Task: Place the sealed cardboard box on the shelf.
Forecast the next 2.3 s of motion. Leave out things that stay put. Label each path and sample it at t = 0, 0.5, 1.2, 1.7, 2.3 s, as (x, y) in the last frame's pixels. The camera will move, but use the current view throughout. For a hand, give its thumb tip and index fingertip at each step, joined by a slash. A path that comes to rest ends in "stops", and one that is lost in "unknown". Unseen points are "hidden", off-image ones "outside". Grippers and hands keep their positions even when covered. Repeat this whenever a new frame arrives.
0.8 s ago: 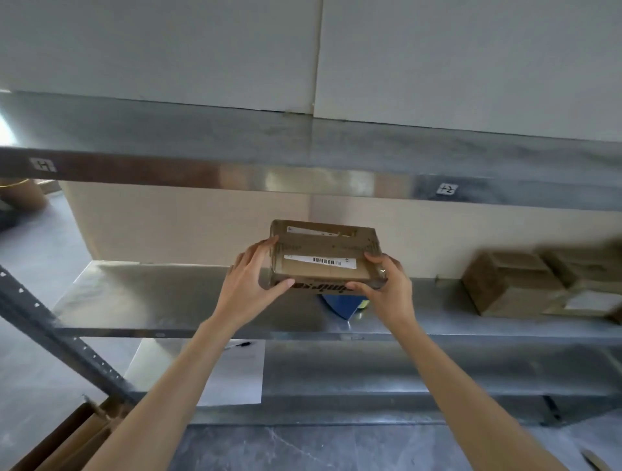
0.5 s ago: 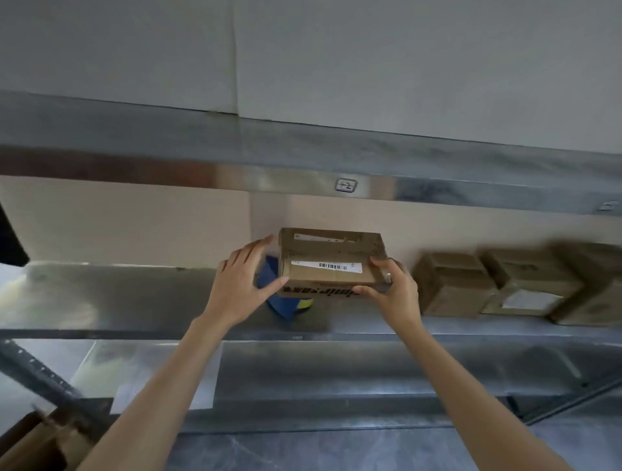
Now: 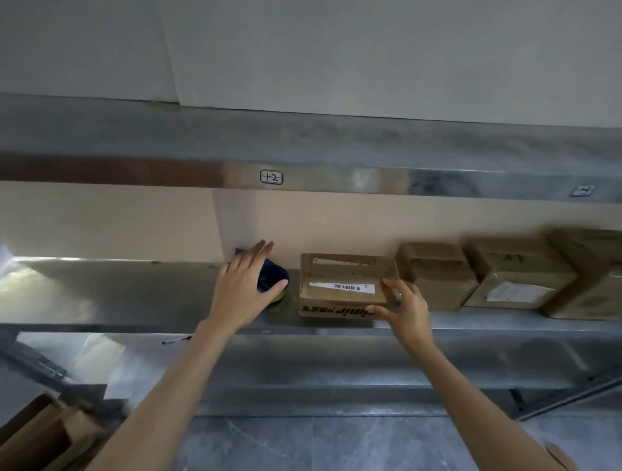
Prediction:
left hand: (287, 278)/(269, 241) (301, 276)/(290, 240) (312, 269)/(304, 239) (310, 262)/(302, 235) (309, 268)/(295, 240)
right hand: (368, 309)/(383, 283) (366, 309)/(380, 284) (361, 302)/(371, 279) (361, 299)/(370, 272) (368, 290)/(372, 271)

